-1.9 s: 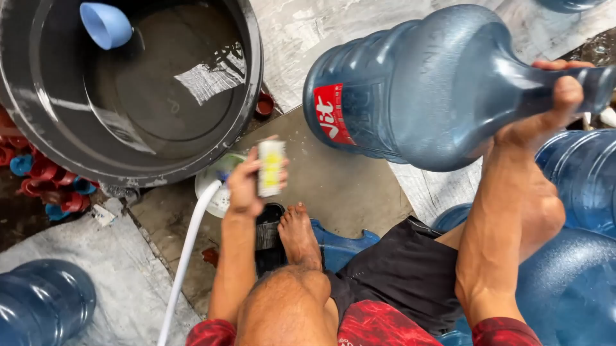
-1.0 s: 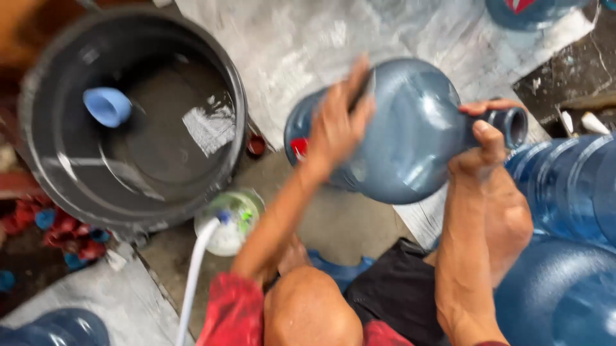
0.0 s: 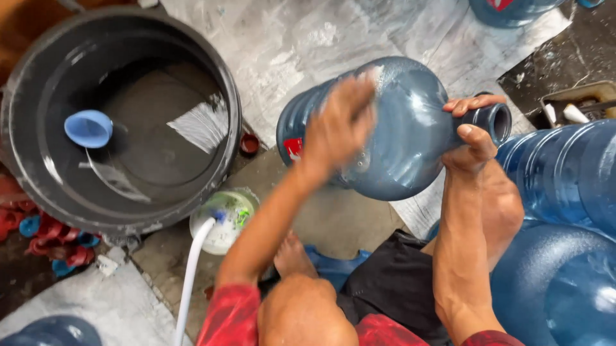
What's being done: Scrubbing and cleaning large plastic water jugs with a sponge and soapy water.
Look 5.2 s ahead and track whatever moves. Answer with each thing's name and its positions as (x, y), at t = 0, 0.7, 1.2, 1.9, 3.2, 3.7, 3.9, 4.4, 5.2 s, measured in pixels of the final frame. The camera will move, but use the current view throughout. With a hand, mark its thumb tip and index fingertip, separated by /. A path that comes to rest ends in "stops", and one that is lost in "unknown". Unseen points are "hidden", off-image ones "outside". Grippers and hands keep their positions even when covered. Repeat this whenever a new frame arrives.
large blue plastic water jug: (380, 130) (380, 130) (370, 128) (375, 133) (373, 146) (371, 133) (373, 125) (366, 139) (353, 147)
dark-backed scrub brush: (364, 94) (359, 188) (347, 100) (355, 162) (335, 175) (325, 90) (349, 160) (356, 173) (361, 177)
left hand: (371, 114)/(368, 84) (372, 192)/(354, 169) (354, 114)/(348, 75) (365, 167)/(370, 145) (350, 183)/(326, 149) (338, 103)/(322, 62) (365, 170)/(345, 132) (373, 186)/(377, 159) (368, 189)/(394, 162)
right hand: (466, 129)/(477, 107) (468, 122)/(480, 103) (447, 121)/(461, 101) (449, 124)/(463, 106) (456, 125)/(477, 118) (442, 123)/(468, 112) (474, 108)/(482, 95) (459, 134)/(469, 115) (428, 134)/(436, 115)

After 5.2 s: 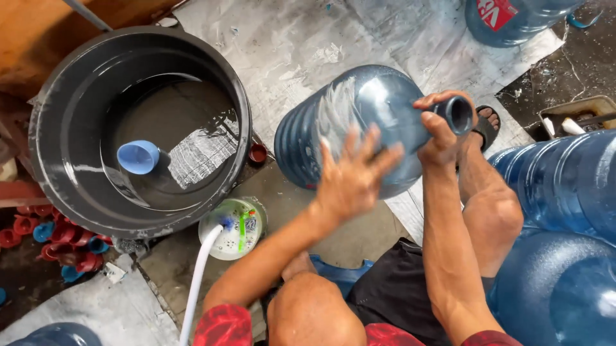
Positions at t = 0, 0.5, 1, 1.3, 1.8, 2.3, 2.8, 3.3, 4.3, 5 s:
large blue plastic water jug: (361, 133) (360, 115) (363, 113) (364, 110) (369, 113) (352, 131) (344, 140) (364, 138) (363, 138) (373, 126)
dark-backed scrub brush: (368, 163) (345, 106) (357, 128) (361, 163) (343, 90) (393, 65) (383, 88) (342, 79) (319, 79) (336, 182)
left hand: (375, 176)/(400, 147) (366, 123)/(356, 84) (368, 141)/(381, 114) (374, 175)/(391, 157) (356, 101)/(355, 65) (398, 76)/(407, 47) (386, 104)/(397, 66) (344, 90)/(350, 54) (333, 91)/(319, 49) (357, 189)/(332, 162)
right hand: (432, 118)/(440, 101) (405, 90)/(423, 79) (398, 89)/(420, 82) (403, 86)/(422, 82) (397, 107)/(423, 97) (366, 146)/(382, 127) (375, 154)/(392, 136) (435, 147)/(450, 129) (443, 131)/(452, 109) (436, 98)/(463, 97)

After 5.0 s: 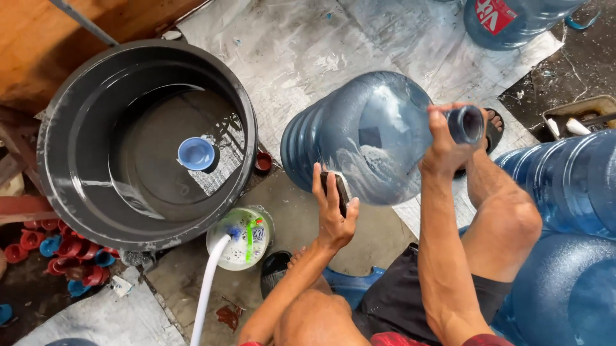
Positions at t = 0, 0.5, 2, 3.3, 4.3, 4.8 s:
large blue plastic water jug: (371, 137) (376, 136) (361, 146) (366, 143) (380, 154) (384, 154)
dark-backed scrub brush: (336, 192) (348, 184) (359, 81) (323, 99) (343, 180) (358, 180)
left hand: (356, 199)/(332, 173) (360, 193)/(357, 168) (362, 98)/(367, 59) (335, 112)/(323, 72) (354, 180)/(339, 141) (369, 195)/(367, 155)
right hand: (431, 109)/(457, 108) (453, 129)/(463, 109) (411, 137)/(425, 116) (440, 136)/(450, 120) (450, 139)/(474, 122) (445, 134)/(467, 116)

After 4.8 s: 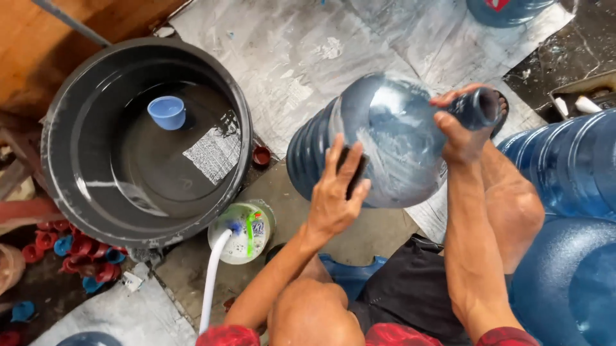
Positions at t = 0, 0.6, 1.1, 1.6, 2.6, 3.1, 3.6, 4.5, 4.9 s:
large blue plastic water jug: (380, 141) (363, 155) (382, 152) (377, 137) (358, 161) (378, 157) (350, 143) (342, 128) (337, 130)
dark-backed scrub brush: (352, 170) (337, 151) (351, 97) (356, 93) (368, 107) (336, 100) (308, 111) (337, 171) (350, 163)
left hand: (366, 185)/(360, 145) (353, 165)/(356, 133) (359, 112)/(362, 77) (362, 111)/(363, 69) (375, 116)/(380, 86) (346, 120)/(335, 79) (319, 123)/(305, 87) (327, 196)/(316, 133) (333, 126)/(312, 86)
right hand: (442, 115)/(465, 94) (387, 140)/(406, 115) (423, 130)/(443, 110) (429, 101)/(451, 79) (388, 136)/(409, 117) (452, 130)/(471, 106) (364, 112)/(395, 95) (326, 184)/(333, 150) (322, 189)/(352, 130)

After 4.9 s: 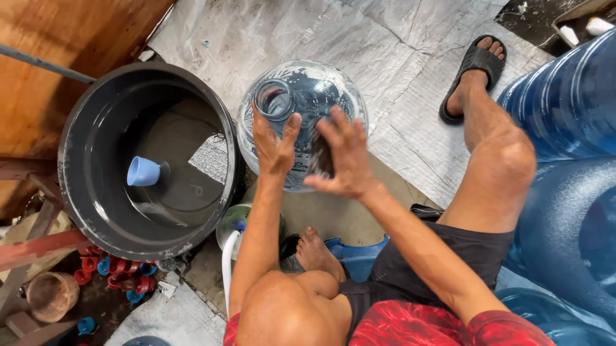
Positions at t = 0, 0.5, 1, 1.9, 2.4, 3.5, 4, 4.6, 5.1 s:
large blue plastic water jug: (301, 125) (300, 126) (300, 124) (296, 126) (304, 121) (313, 130) (312, 136) (307, 131) (303, 133)
dark-backed scrub brush: (324, 154) (333, 78) (332, 70) (343, 135) (370, 99) (380, 116) (378, 117) (358, 87) (373, 106)
left hand: (297, 121)/(270, 86) (299, 121)/(282, 100) (299, 118)/(277, 98) (297, 117)/(266, 88) (301, 107)/(269, 79) (308, 108)/(296, 100) (313, 112)/(292, 105) (313, 123)/(291, 101) (317, 119)/(289, 100)
right hand: (303, 185)/(318, 121) (319, 95)/(328, 54) (323, 75)/(328, 43) (324, 160)/(335, 107) (379, 99)/(376, 73) (378, 115)/(392, 94) (378, 112)/(389, 94) (339, 99)/(362, 58) (357, 105)/(377, 81)

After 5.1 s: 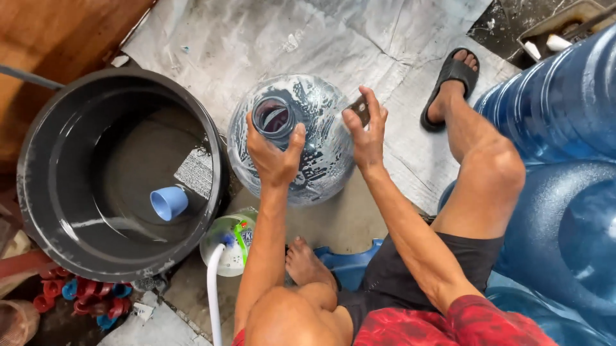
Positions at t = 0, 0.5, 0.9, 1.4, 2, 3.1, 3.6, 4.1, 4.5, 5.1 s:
large blue plastic water jug: (293, 139) (295, 146) (291, 144) (293, 149) (300, 154) (293, 150) (293, 131) (295, 128) (295, 133) (290, 127)
dark-backed scrub brush: (358, 111) (352, 140) (340, 117) (317, 79) (309, 82) (333, 165) (319, 153) (320, 147) (329, 87) (345, 112)
left hand: (306, 125)/(277, 106) (306, 132)/(279, 115) (296, 145)/(279, 110) (302, 152)/(268, 109) (312, 142)/(276, 110) (313, 145)/(288, 120) (307, 91)/(269, 83) (307, 99)/(290, 89) (307, 103)/(290, 93) (311, 104)/(283, 84)
right hand: (344, 111)/(361, 88) (330, 152)/(359, 105) (326, 128)/(336, 92) (301, 92)/(310, 59) (290, 88)/(304, 64) (314, 189)/(328, 134) (300, 178)/(310, 128) (304, 176)/(310, 120) (313, 97)/(325, 57) (328, 115)/(357, 80)

